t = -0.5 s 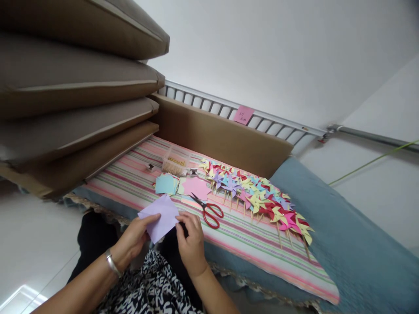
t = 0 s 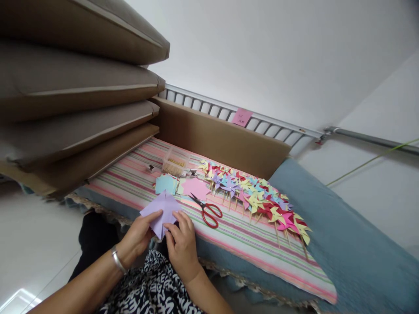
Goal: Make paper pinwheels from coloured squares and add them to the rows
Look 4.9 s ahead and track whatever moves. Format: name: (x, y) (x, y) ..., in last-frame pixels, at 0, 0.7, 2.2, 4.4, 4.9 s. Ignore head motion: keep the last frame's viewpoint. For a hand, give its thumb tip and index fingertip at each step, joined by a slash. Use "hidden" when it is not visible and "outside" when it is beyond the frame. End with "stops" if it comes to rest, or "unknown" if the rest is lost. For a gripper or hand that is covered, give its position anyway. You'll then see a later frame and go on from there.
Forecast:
purple paper square / pinwheel: (162, 214) (166, 214) (167, 224) stops
left hand: (164, 213)/(164, 208) (169, 216)/(170, 213) (168, 223)/(170, 218) (170, 227)/(169, 228) (171, 227)/(171, 225)
right hand: (171, 231)/(163, 225) (171, 224)/(168, 225) (174, 221)/(178, 202) (174, 230)/(172, 231) (175, 229)/(173, 228)

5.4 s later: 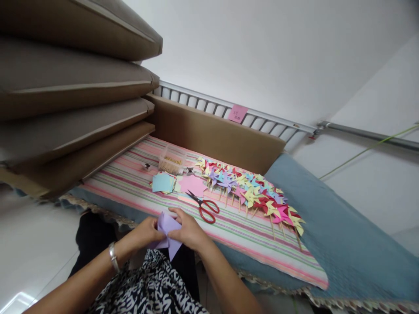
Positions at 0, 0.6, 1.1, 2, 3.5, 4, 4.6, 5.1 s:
purple paper square / pinwheel: (168, 233) (172, 226) (168, 221) (162, 221) (164, 225) (165, 226) (168, 238) (172, 222)
left hand: (165, 237)/(168, 236) (166, 219)/(166, 212) (170, 220)/(170, 222) (163, 218)/(160, 220) (168, 227)/(168, 225) (165, 227)/(165, 226) (167, 240)/(167, 238) (167, 220)/(163, 206)
right hand: (170, 235)/(167, 209) (173, 225)/(174, 206) (169, 220)/(173, 204) (179, 236)/(169, 227) (170, 227)/(168, 228) (179, 222)/(178, 213) (173, 237)/(166, 229) (177, 222)/(175, 209)

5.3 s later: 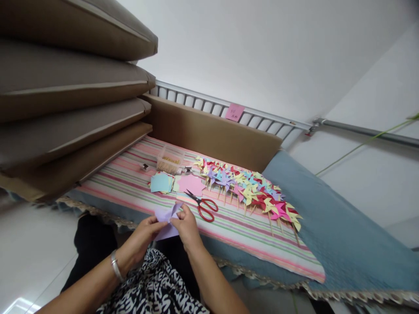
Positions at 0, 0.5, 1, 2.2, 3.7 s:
purple paper square / pinwheel: (168, 222) (164, 221) (159, 219) (162, 223) (167, 223)
left hand: (169, 221)/(170, 220) (165, 218)/(165, 218) (161, 215)/(159, 216) (165, 224)/(166, 222) (170, 221)/(170, 222)
right hand: (171, 219)/(172, 207) (168, 219)/(171, 205) (173, 232)/(168, 220) (167, 225)/(165, 226) (169, 226)/(167, 223)

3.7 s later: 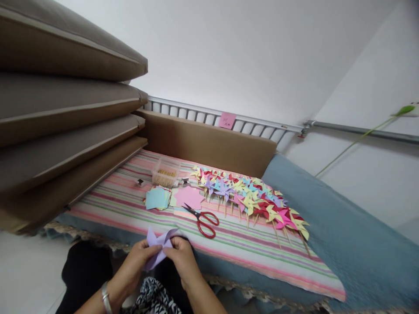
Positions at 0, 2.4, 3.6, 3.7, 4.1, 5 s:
purple paper square / pinwheel: (161, 247) (160, 193) (151, 189) stops
small metal pin: hidden hidden hidden hidden (183, 199) (176, 195)
left hand: (164, 244)/(165, 244) (160, 190)/(163, 192) (151, 189)/(150, 190) (151, 189)/(150, 189) (151, 188)/(151, 188) (152, 188)/(153, 189)
right hand: (164, 249)/(162, 246) (184, 182)/(187, 181) (182, 199)/(182, 202) (183, 199)/(183, 201) (184, 199)/(183, 200) (182, 200)/(180, 203)

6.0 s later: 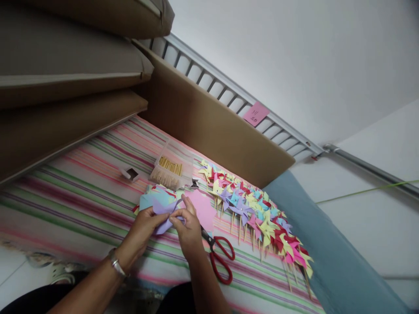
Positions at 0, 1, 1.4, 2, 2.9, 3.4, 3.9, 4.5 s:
right hand: (172, 218)/(170, 218) (173, 217)/(171, 219) (172, 218)/(174, 219) (172, 217)/(174, 217) (175, 217)/(176, 218) (174, 217)/(176, 218) (173, 216)/(175, 217) (177, 220)/(180, 209)

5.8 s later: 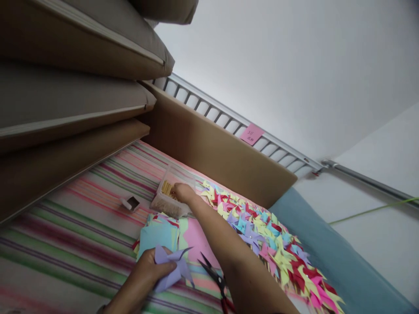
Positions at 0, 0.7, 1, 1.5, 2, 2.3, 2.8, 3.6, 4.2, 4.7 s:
purple paper square / pinwheel: (174, 267) outside hidden hidden hidden hidden hidden hidden hidden hidden
thin wooden stick: hidden (216, 288) outside hidden hidden hidden hidden hidden hidden hidden
left hand: (178, 262)/(173, 264) outside unknown
right hand: (170, 190)/(171, 186) (221, 296)/(215, 298) outside unknown

